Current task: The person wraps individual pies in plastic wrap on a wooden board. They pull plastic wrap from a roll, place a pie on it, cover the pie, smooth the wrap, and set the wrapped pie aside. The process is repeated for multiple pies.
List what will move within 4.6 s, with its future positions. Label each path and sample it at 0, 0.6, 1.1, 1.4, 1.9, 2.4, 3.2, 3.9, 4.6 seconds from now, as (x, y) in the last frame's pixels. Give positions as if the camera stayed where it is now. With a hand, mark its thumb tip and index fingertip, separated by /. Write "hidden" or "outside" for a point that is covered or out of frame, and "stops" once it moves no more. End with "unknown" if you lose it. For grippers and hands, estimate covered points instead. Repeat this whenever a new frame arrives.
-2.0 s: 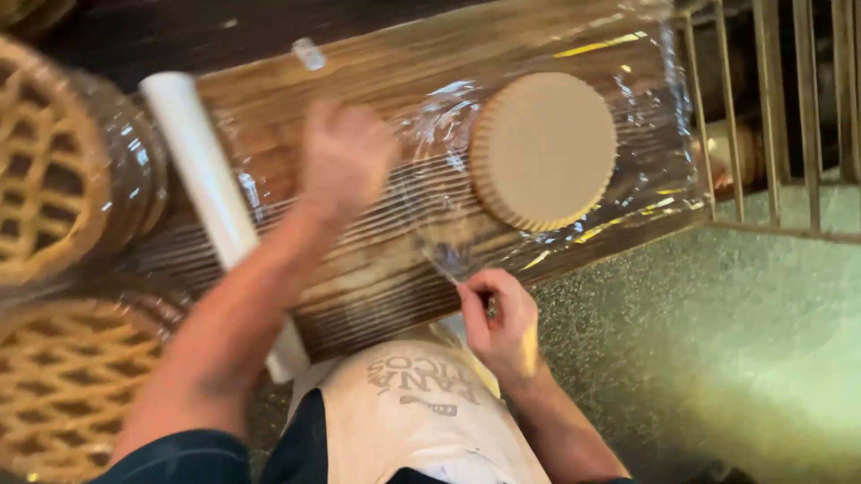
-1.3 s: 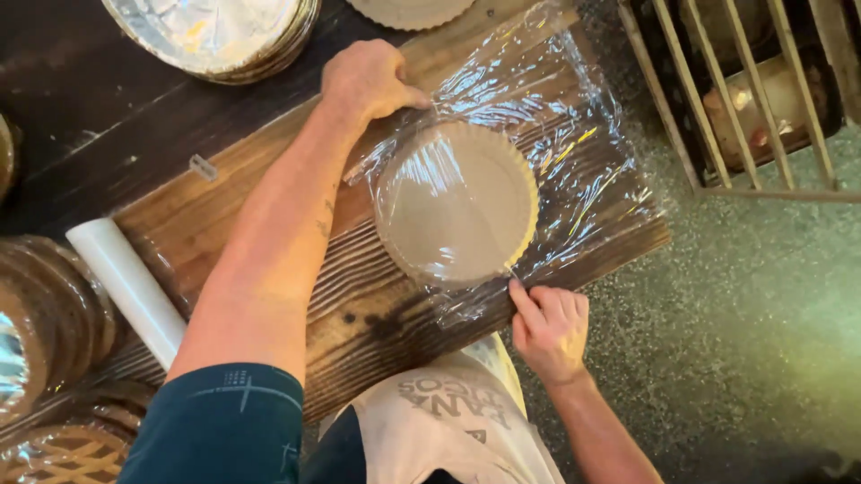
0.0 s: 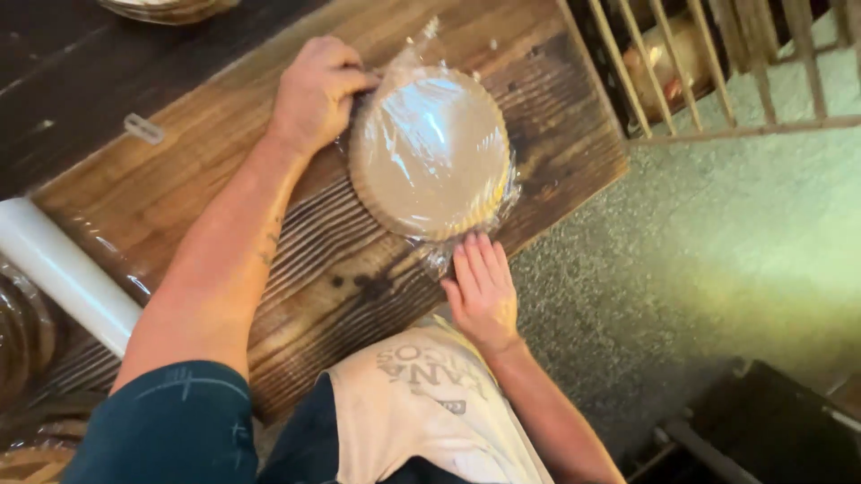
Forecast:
left hand: (359, 83)/(378, 81) (461, 147)/(451, 97) (394, 62)/(399, 55) (403, 59)/(398, 72) (321, 103)/(318, 99) (389, 95)/(389, 97) (493, 201)/(441, 111) (493, 204)/(439, 107) (472, 249)/(461, 202)
right hand: (445, 279)/(458, 248) (411, 42)/(415, 52) (436, 116)/(418, 91) (435, 115)/(423, 61) (428, 120)/(388, 74) (431, 121)/(392, 57) (523, 192)/(526, 189) (569, 143)/(557, 148) (466, 146)/(449, 150)

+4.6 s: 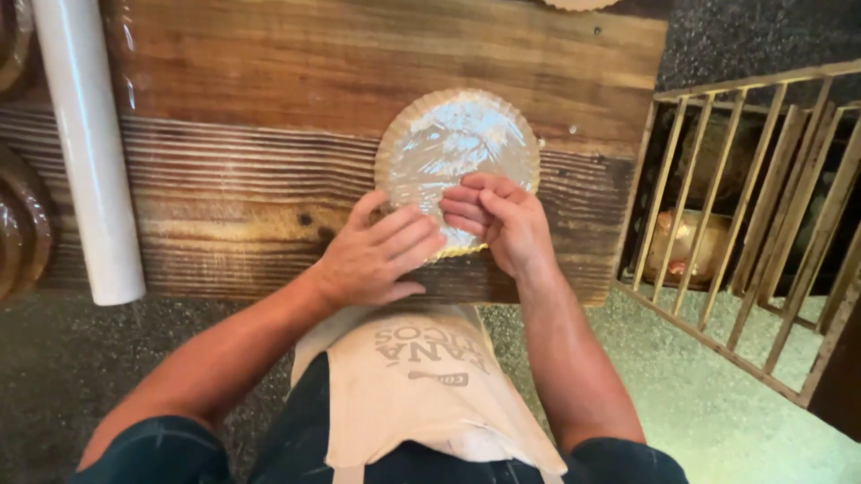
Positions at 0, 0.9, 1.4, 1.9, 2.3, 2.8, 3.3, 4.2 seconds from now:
lattice pie on a cardboard plate: (457, 171) (463, 168) (499, 239) outside outside outside stops
roll of plastic wrap: (89, 134) (89, 134) (89, 134) (89, 134) (89, 134) (89, 134) (81, 160) (479, 155)
sheet of plastic wrap: (457, 171) (462, 163) (497, 245) outside outside outside stops
left hand: (424, 273)/(444, 229) (453, 178)/(411, 81) (446, 220)/(417, 101) outside outside (112, 305)/(43, 291) (122, 281)/(97, 282) (535, 271)/(552, 299)
right hand: (482, 187)/(467, 180) (437, 207)/(509, 151) (495, 215)/(501, 123) outside outside outside (97, 27)/outside (547, 45)/(545, 40)

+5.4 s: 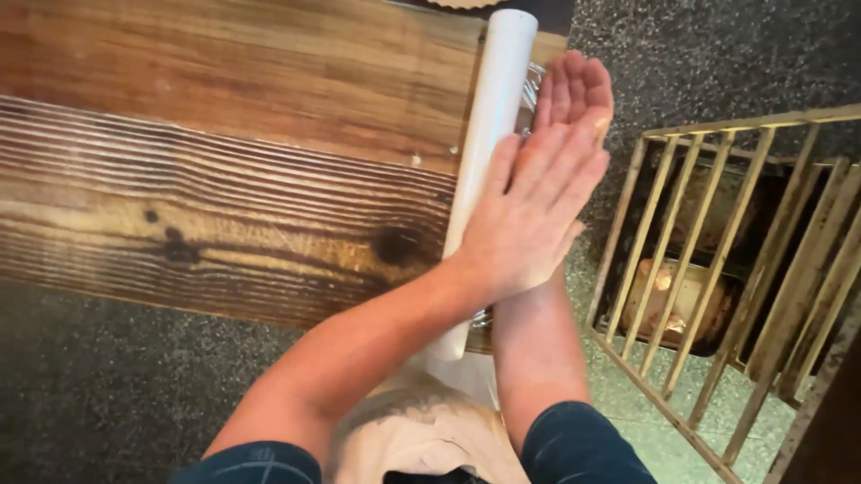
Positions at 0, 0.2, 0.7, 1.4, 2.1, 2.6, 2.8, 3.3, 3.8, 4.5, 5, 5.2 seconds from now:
roll of plastic wrap: (482, 181) (385, 176) (116, 133) (18, 123) outside outside stops
sheet of plastic wrap: (527, 114) (474, 190) (367, 171) (341, 182) (309, 179) stops
yellow crumble pie: hidden hidden hidden hidden outside outside outside outside outside (189, 104) (222, 185) (223, 182)
foil pie pan: hidden hidden hidden hidden hidden outside outside outside outside (186, 99) (221, 185) (223, 182)
left hand: (552, 213)/(599, 132) (321, 203)/(321, 177) (116, 182)/(78, 144) (28, 188)/outside outside outside outside outside outside outside (59, 196)/(75, 209) (66, 208)/(76, 206)
right hand: (603, 121)/(588, 70) (590, 110)/(590, 76) (563, 111)/(566, 72) (615, 134)/(595, 82) (716, 239)/(675, 223) outside outside outside outside (272, 159)/(283, 127) (307, 186)/(310, 190) (347, 195)/(337, 187)

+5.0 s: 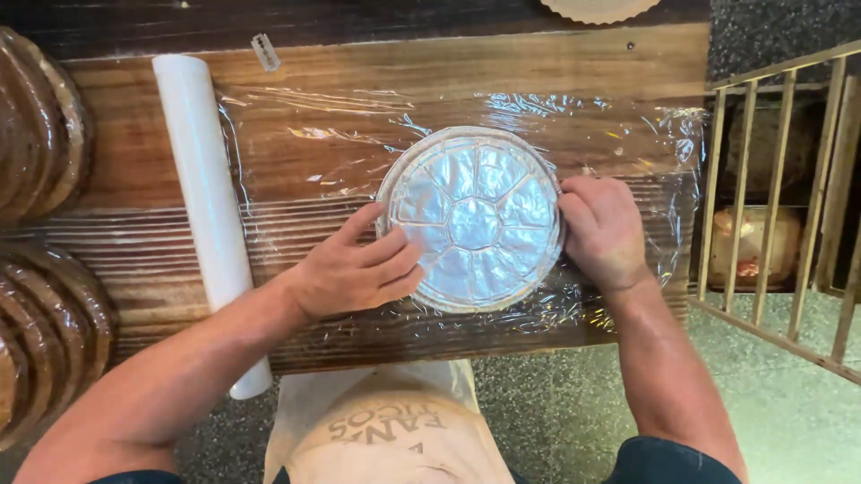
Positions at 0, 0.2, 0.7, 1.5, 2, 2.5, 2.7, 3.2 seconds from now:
left hand: (409, 258)/(418, 266) (399, 268)/(416, 263) outside outside outside outside outside outside
right hand: (562, 200)/(562, 203) (589, 200)/(580, 194) (212, 87)/(204, 57) outside outside outside outside outside

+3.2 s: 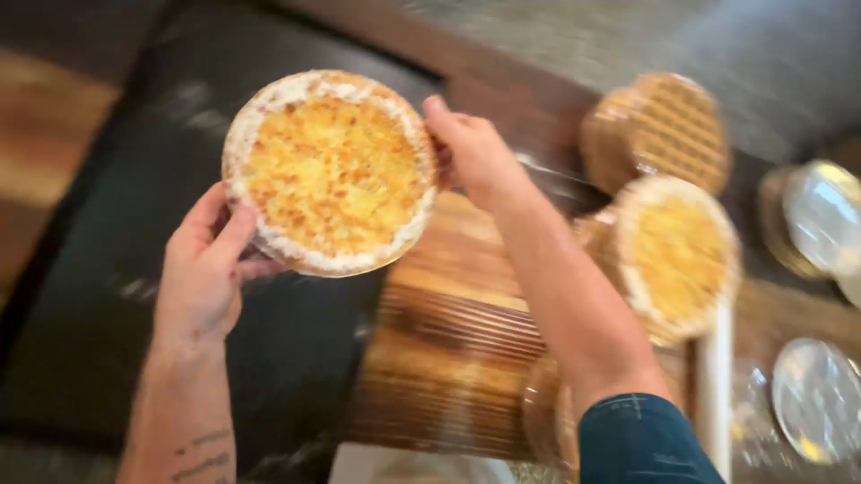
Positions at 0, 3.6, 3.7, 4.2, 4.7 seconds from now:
black baking tray: (202, 242) outside outside outside outside
left hand: (248, 204)/(241, 181) outside outside outside outside
right hand: (425, 103)/(418, 134) outside outside outside outside

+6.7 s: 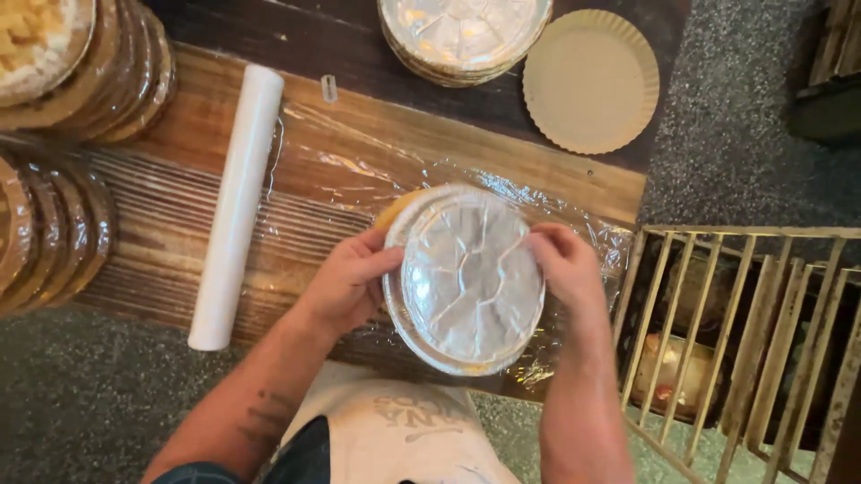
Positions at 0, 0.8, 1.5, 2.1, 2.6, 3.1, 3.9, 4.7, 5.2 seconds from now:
roll of plastic wrap: (235, 208) (235, 208) (235, 208) (235, 208) (243, 192) (212, 198) (204, 191) (199, 189) (156, 150)
sheet of plastic wrap: (451, 242) (451, 242) (451, 242) (451, 242) (451, 242) (451, 242) (451, 242) (451, 242) (450, 261)
foil pie pan: (465, 280) outside (459, 14) stops
fluted cardboard plate: (591, 82) (591, 82) (588, 124) (447, 256) stops
razor blade: (330, 89) (330, 89) (330, 89) (330, 89) (330, 89) (327, 93) hidden (295, 65) (295, 65)
left hand: (404, 250)/(408, 227) (480, 85)/(480, 36) (445, 195)/(415, 113) (407, 256)/(391, 206) (260, 194)/(243, 136) (211, 189)/(186, 111) (205, 164)/(168, 109) (202, 162)/(167, 101) (198, 157)/(169, 92)
right hand: (533, 236)/(537, 226) (567, 183)/(584, 165) (672, 166)/(663, 168) (495, 281)/(514, 277) (351, 147)/(371, 144) (310, 109)/(325, 97) (271, 130)/(280, 142) (283, 56)/(304, 49) (276, 106)/(292, 86)

